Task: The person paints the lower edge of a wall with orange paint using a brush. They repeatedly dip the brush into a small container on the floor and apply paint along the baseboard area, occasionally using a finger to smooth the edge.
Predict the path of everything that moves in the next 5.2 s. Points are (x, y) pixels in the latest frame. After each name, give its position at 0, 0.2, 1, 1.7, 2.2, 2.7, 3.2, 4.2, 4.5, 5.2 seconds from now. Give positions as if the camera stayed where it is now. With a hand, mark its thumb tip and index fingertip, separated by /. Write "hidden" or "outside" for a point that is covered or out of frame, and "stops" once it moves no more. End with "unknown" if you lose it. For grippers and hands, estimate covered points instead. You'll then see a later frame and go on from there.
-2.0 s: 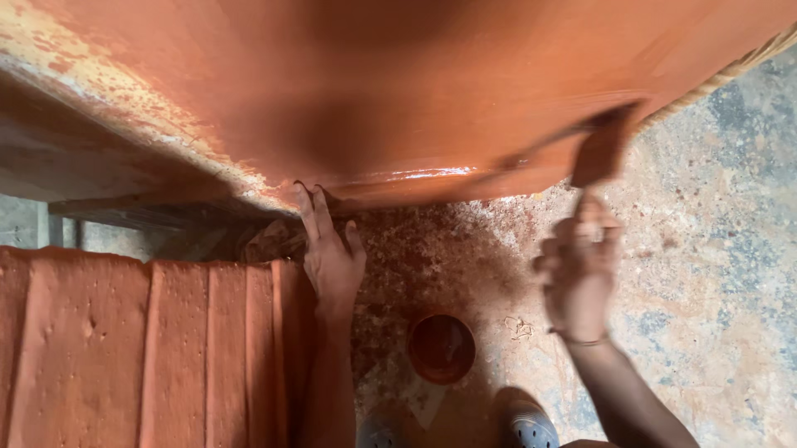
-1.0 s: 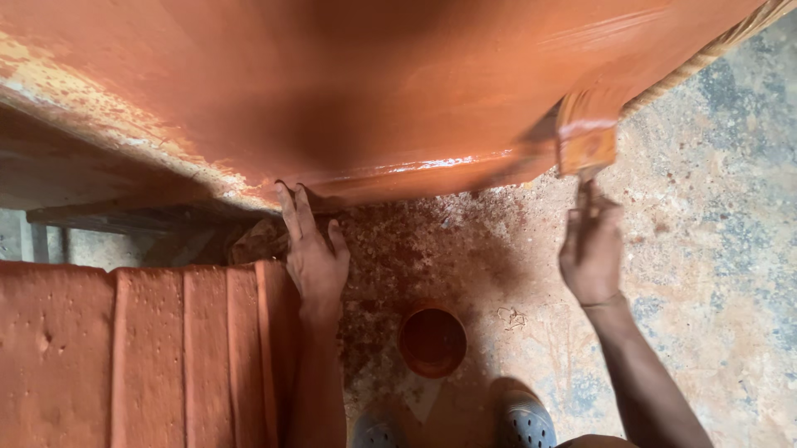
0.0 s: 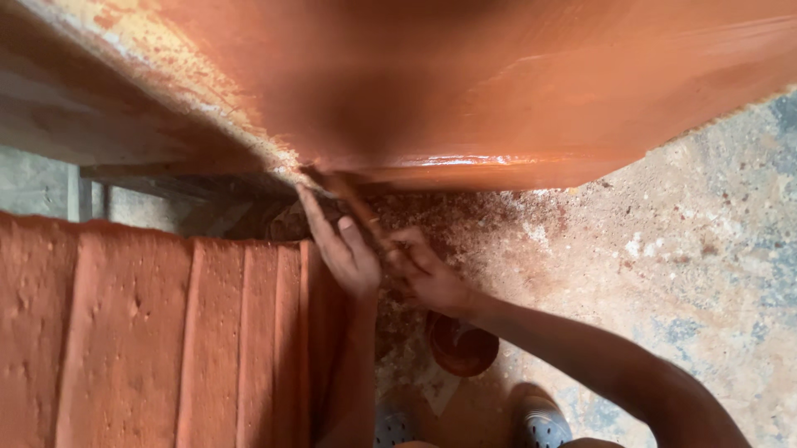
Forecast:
wide wooden paintbrush: (359, 210) (384, 197) (508, 207) (602, 215) (583, 208) (544, 205) (704, 201) outside (518, 198) (450, 149)
left hand: (342, 217)/(303, 188) (336, 223)/(303, 193) (346, 203)/(324, 171) (372, 202)/(338, 168) (372, 209)/(343, 165) (371, 210)/(340, 164) (369, 211)/(335, 165) (374, 212)/(335, 167) (375, 214)/(339, 170) (377, 215)/(338, 173)
right hand: (399, 254)/(391, 251) (411, 234)/(404, 228) (395, 259)/(394, 260) (599, 247)/(597, 232) (581, 252)/(589, 230) (533, 262)/(541, 238) (673, 250)/(697, 232) (773, 251)/outside (529, 273)/(537, 246) (468, 255)/(450, 196)

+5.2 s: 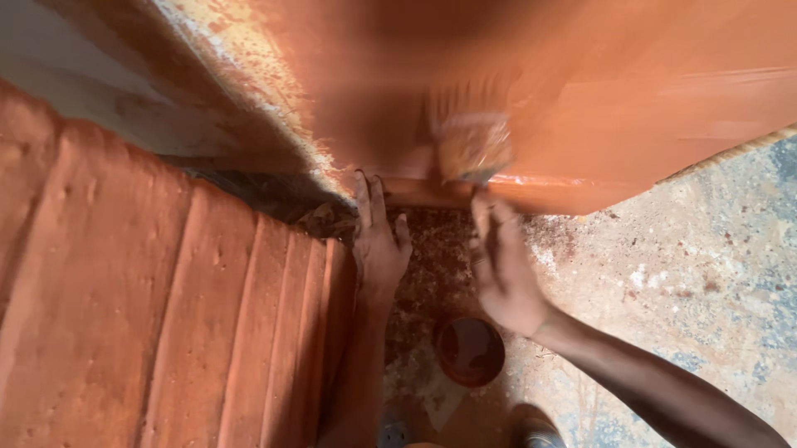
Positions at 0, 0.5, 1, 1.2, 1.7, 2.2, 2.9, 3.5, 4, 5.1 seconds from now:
wide wooden paintbrush: (474, 156) (442, 165) (411, 170) (428, 212) (711, 151) (499, 225) (643, 189) (642, 225) (642, 246) (559, 219)
left hand: (399, 215)/(368, 173) (395, 212)/(364, 171) (398, 215)/(367, 174) (399, 220)/(371, 172) (405, 208)/(369, 168) (415, 208)/(389, 163) (409, 211)/(386, 166) stops
right hand: (484, 253)/(472, 197) (481, 241)/(463, 192) (448, 244)/(429, 196) (451, 271)/(437, 236) (667, 285)/(702, 213) (509, 278)/(499, 248) (612, 249)/(634, 208) outside (624, 288)/(641, 270) (546, 262)/(555, 241)

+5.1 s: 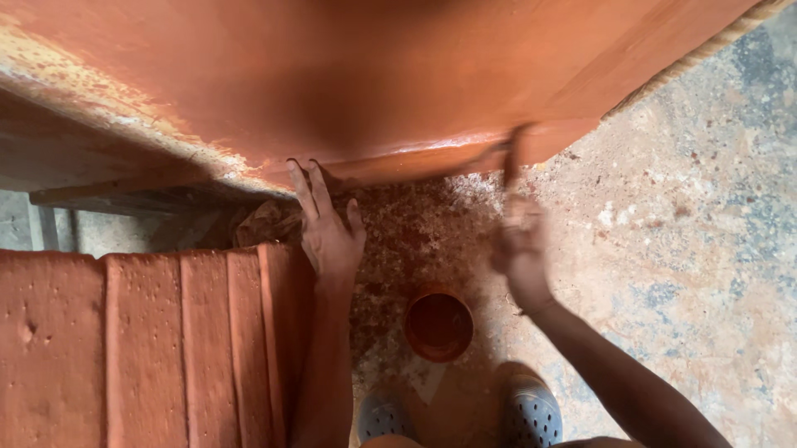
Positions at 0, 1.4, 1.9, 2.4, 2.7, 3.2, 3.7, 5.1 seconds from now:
wide wooden paintbrush: (511, 178) (694, 146) (421, 194) outside (455, 157) outside (534, 192) (523, 139)
right hand: (505, 225)/(511, 202) (670, 196)/(671, 182) (457, 249)/(455, 216) (743, 183)/(773, 154) (479, 225)/(485, 190) (732, 197)/outside (548, 234)/(541, 212) (546, 228)/(545, 186)

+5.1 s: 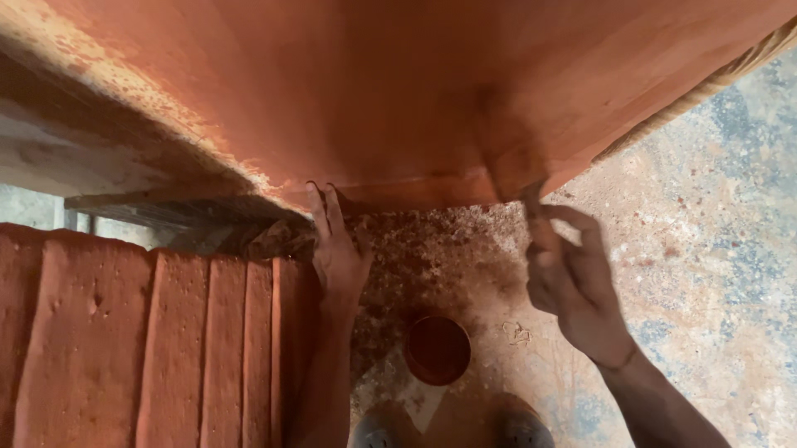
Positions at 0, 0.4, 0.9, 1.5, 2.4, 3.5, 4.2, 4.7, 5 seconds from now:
wide wooden paintbrush: (521, 174) (431, 205) (418, 206) (385, 213) (417, 239) (458, 210) (415, 230) (296, 251) (419, 226)
left hand: (357, 222)/(322, 180) (361, 221)/(323, 186) (361, 218)/(324, 184) (359, 229)/(322, 187) (396, 234)/(370, 201) (454, 251)/(454, 239) (429, 275)/(427, 265) (331, 275)/(312, 258) (423, 264)/(425, 274)
right hand: (540, 255)/(540, 217) (449, 261)/(448, 248) (444, 250)/(428, 224) (416, 262)/(410, 240) (448, 286)/(440, 275) (533, 260)/(527, 243) (540, 229)/(547, 180) (547, 229)/(552, 217) (545, 227)/(545, 221)

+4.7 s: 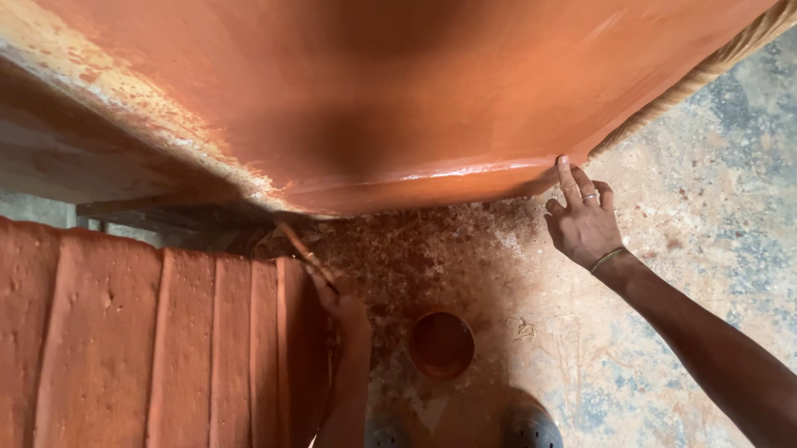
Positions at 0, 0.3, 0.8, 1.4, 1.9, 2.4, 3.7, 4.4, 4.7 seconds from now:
wide wooden paintbrush: (303, 249) (422, 222) (314, 253) (486, 207) (298, 211) (549, 185) (574, 173) (456, 198) (543, 175)
left hand: (337, 272)/(318, 256) (427, 259)/(429, 269) (357, 272)/(353, 265) (475, 255)/(470, 220) (343, 241)/(307, 218) (535, 240)/(533, 191) (562, 225)/(579, 197) (484, 251)/(465, 212) (534, 230)/(532, 187)
right hand: (547, 221)/(552, 209) (546, 219)/(546, 214) (540, 221)/(539, 213) (542, 222)/(543, 215) (544, 225)/(542, 215) (545, 227)/(540, 210) (546, 232)/(547, 224) (532, 222)/(538, 213) (531, 222)/(536, 216)

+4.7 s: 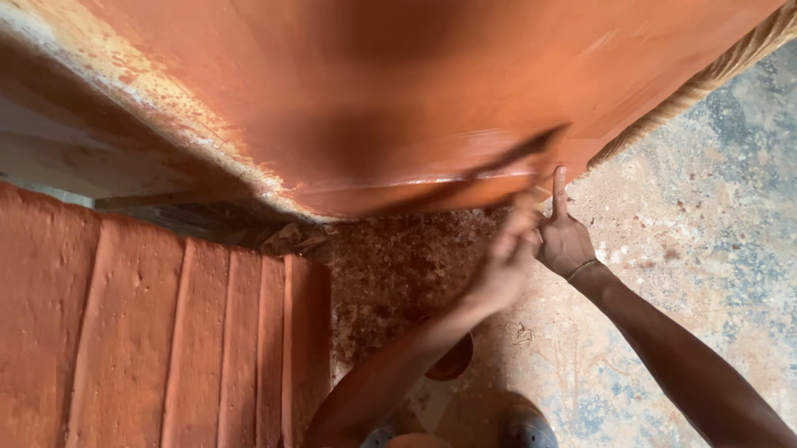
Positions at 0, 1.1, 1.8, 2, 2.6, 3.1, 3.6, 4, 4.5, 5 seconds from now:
wide wooden paintbrush: (539, 182) (443, 173) (458, 212) (365, 222) (429, 234) (340, 235) (390, 227) (326, 239) (384, 215) (356, 217)
left hand: (530, 234)/(529, 194) (443, 230)/(438, 183) (450, 268)/(441, 233) (379, 264)/(377, 244) (422, 274)/(423, 253) (364, 262)/(361, 255) (387, 260)/(389, 248) (349, 261)/(354, 257) (389, 260)/(386, 235) (381, 256)/(368, 231)
right hand: (529, 229)/(534, 223) (535, 227)/(538, 221) (535, 227)/(539, 222) (536, 230)/(542, 223) (515, 226)/(519, 216) (515, 223)/(521, 215) (513, 223)/(525, 223) (516, 226)/(523, 219) (517, 226)/(524, 222) (517, 225)/(525, 227)

